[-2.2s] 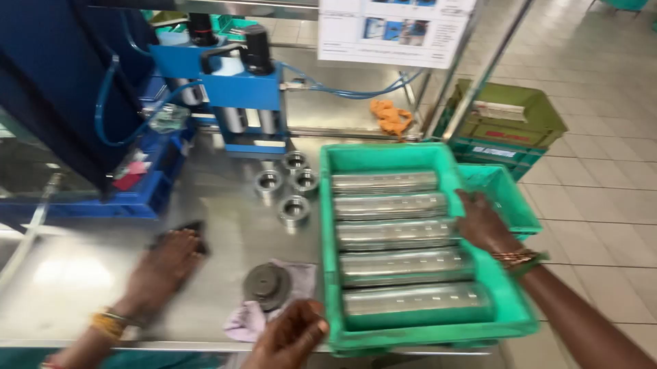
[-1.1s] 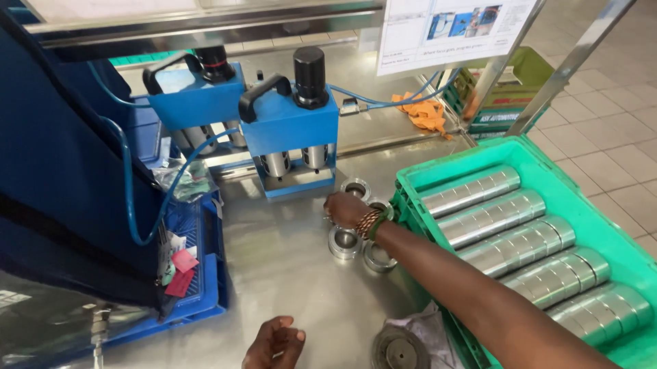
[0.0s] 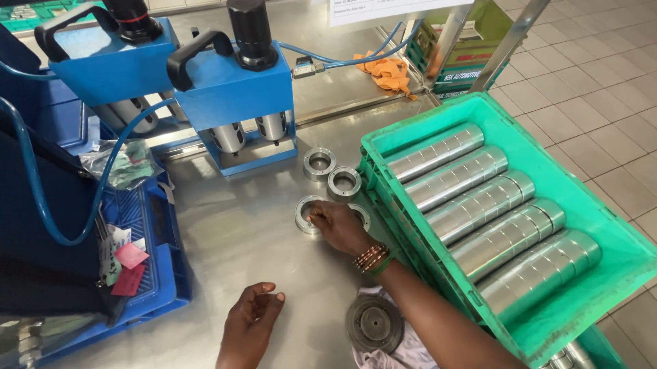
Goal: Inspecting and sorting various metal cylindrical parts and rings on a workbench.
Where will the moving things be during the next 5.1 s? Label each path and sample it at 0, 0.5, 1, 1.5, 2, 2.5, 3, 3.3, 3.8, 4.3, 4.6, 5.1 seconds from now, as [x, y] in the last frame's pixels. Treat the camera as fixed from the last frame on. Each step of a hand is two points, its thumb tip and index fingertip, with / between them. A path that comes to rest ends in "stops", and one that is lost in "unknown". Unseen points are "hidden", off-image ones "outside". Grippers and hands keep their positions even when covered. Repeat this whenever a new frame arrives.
machined steel ring: [309, 214] [309, 214] [309, 214] [316, 219] [310, 271] [405, 336] [411, 339] [410, 342] [402, 339] [323, 338] [233, 368] outside
small metal gauge pin: [310, 217] [311, 199] [336, 203] [331, 208] [377, 242] [420, 294] [415, 278] [380, 233] [372, 218] [355, 234] [350, 230] [356, 207]
left hand: [280, 299]/[274, 289] [294, 290]/[286, 283] [325, 243]/[314, 226] [326, 238]/[323, 227] [334, 275]/[288, 256] [413, 346]/[376, 308] [401, 366]/[410, 300] [405, 354]/[419, 317] [403, 348]/[405, 304] [337, 343]/[315, 299] [259, 365]/[223, 334] [373, 257]/[365, 232]
right hand: [310, 217]/[314, 221] [310, 198]/[315, 200] [336, 200]/[342, 204] [329, 208]/[338, 211] [375, 240]/[377, 247] [417, 294]/[419, 296] [408, 278]/[409, 281] [375, 232]/[380, 239] [371, 219]/[373, 223] [361, 229]/[360, 226] [349, 229]/[350, 227] [354, 207]/[357, 209]

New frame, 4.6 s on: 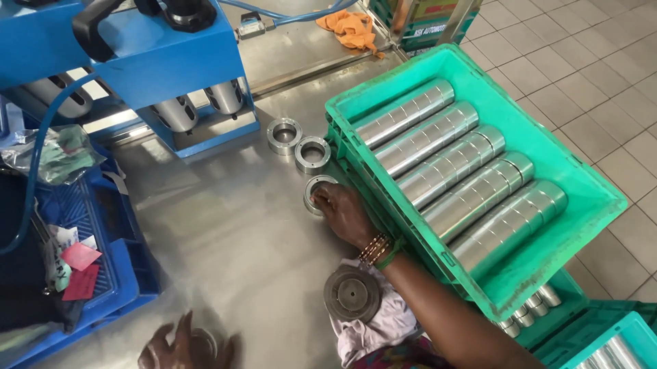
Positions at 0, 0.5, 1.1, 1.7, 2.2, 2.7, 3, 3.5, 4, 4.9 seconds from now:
machined steel ring: [200, 346] [187, 359] stops
machined steel ring: [320, 194] [318, 194] [311, 246] [362, 294] [364, 299] [231, 290] [194, 319] [175, 335] stops
machined steel ring: [312, 155] [312, 155] [312, 155] [312, 155] [312, 155] [308, 181] [308, 222] [308, 222] [308, 222] [307, 228]
small metal gauge pin: [315, 199] [322, 175] [354, 228] [376, 259] [339, 214] [327, 215] [320, 216] [311, 228] [297, 209] [340, 208]
left hand: [231, 339]/[190, 314] [339, 224]/[330, 199] [327, 239]/[303, 234] [379, 308]/[349, 273] [371, 308]/[366, 269] [253, 292]/[224, 267] [218, 319]/[184, 302] [263, 278]/[244, 261] [285, 275]/[277, 264] [314, 236]/[312, 233]
right hand: [314, 197]/[316, 196] [320, 175]/[323, 176] [352, 227]/[352, 229] [378, 257]/[378, 257] [335, 212]/[340, 208] [306, 205]/[307, 203] [317, 218]/[320, 219] [313, 229]/[315, 228] [297, 207]/[299, 204] [340, 204]/[339, 207]

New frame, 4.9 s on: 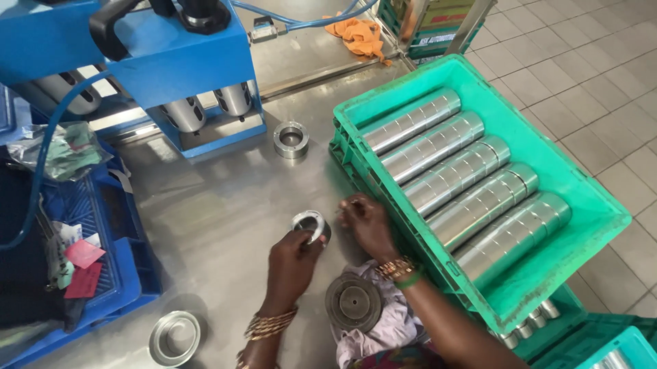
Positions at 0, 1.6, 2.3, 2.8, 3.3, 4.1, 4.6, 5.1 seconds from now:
machined steel ring: [310, 228] hidden hidden hidden [212, 334] stops
machined steel ring: [291, 140] [291, 140] [291, 140] [291, 140] [294, 223] [284, 245] stops
small metal gauge pin: [343, 208] [350, 219] [344, 218] [333, 215] [326, 210] [296, 229] [280, 249] [285, 218]
right hand: [344, 205]/[342, 207] [349, 212]/[348, 220] [342, 214]/[345, 221] [332, 212]/[335, 218] [323, 212]/[322, 215] [294, 231]/[300, 229] [279, 248]/[283, 246] [277, 216]/[283, 217]

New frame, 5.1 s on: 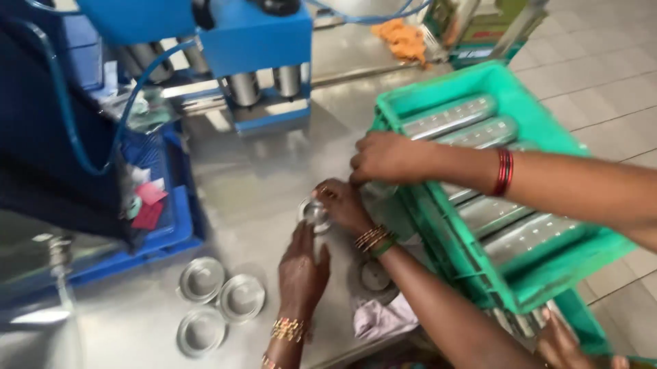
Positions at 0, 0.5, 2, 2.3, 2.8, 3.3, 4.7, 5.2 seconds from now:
machined steel ring: [314, 214] [310, 214] [386, 291] [303, 267] [209, 308] [212, 301] stops
machined steel ring: hidden [356, 179] [356, 179] [356, 179] [356, 179] [344, 190] [301, 281] [296, 282]
small metal gauge pin: [317, 193] [310, 192] [395, 282] [385, 312] [374, 354] [375, 351] [318, 275] [289, 277]
left hand: [319, 240]/[307, 221] [325, 232]/[321, 222] [391, 306]/[388, 253] [319, 264]/[292, 241] [265, 271]/[231, 248] [352, 222]/[344, 196] [306, 298]/[281, 267] [304, 299]/[280, 265]
right hand: [311, 189]/[315, 191] [310, 190]/[314, 190] [398, 281]/[396, 280] [386, 316]/[386, 314] [351, 155]/[331, 143] [347, 147]/[330, 137] [314, 275]/[316, 273] [291, 276]/[293, 272]

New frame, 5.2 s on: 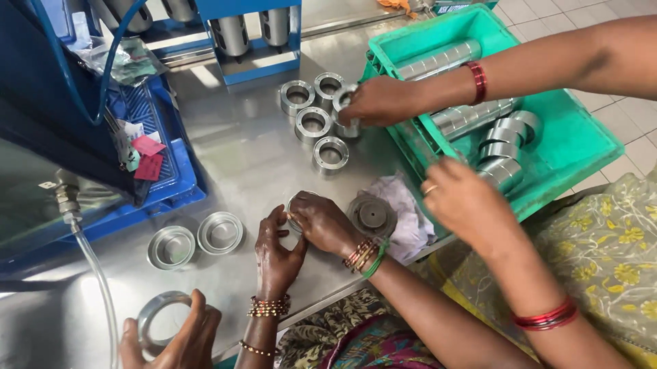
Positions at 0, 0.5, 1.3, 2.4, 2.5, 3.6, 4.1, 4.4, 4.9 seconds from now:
machined steel ring: [299, 213] [304, 211] [299, 207] [388, 215] [389, 214] [236, 241] stops
small metal gauge pin: [291, 214] [305, 189] [366, 236] [375, 269] [375, 268] [351, 177] [356, 167] [358, 162] [362, 154]
left hand: [306, 235]/[281, 204] [313, 238]/[302, 216] [312, 218]/[275, 196] [376, 230]/[382, 199] [379, 231]/[382, 200] [281, 217]/[261, 202] [309, 203]/[299, 193] [331, 196]/[325, 186] [355, 194]/[355, 185]
right hand: [292, 213]/[294, 210] [303, 187]/[308, 188] [362, 237]/[362, 235] [370, 275]/[371, 272] [372, 271]/[372, 270] [351, 176]/[353, 177] [345, 164]/[346, 164] [341, 163]/[343, 163] [358, 154]/[363, 154]

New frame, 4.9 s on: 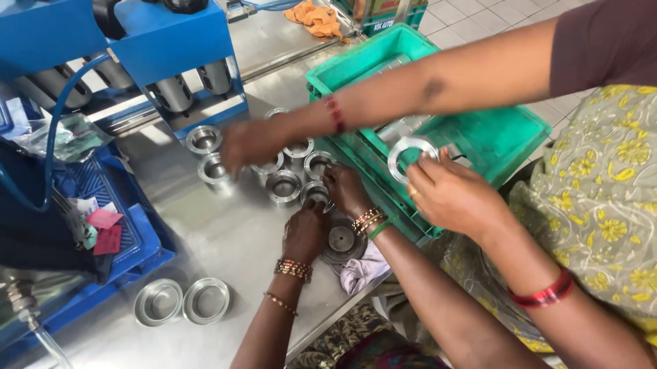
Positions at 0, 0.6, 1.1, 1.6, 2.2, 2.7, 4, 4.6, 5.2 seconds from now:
machined steel ring: [316, 197] [268, 236] [340, 226] [335, 235] [234, 288] [178, 342] [186, 344] hidden hidden
machined steel ring: hidden hidden hidden [259, 201] [259, 201] [259, 201] [259, 201] [262, 241] [325, 233]
small metal gauge pin: [325, 176] [344, 236] [375, 238] [341, 258] [318, 256] [284, 182] [255, 185] [317, 213] [338, 278]
left hand: [326, 217]/[325, 208] [292, 237]/[255, 226] [360, 235]/[325, 211] [341, 259]/[340, 220] [256, 288]/[220, 265] [231, 292]/[208, 287] [262, 229]/[256, 219] [253, 219]/[243, 228] [349, 242]/[316, 220]
right hand: [322, 178]/[326, 177] [340, 234]/[340, 237] [351, 211]/[354, 211] [318, 204]/[302, 197] [315, 256]/[314, 257] [279, 182]/[285, 184] [251, 184]/[254, 183] [313, 214]/[314, 216] [357, 206]/[334, 214]

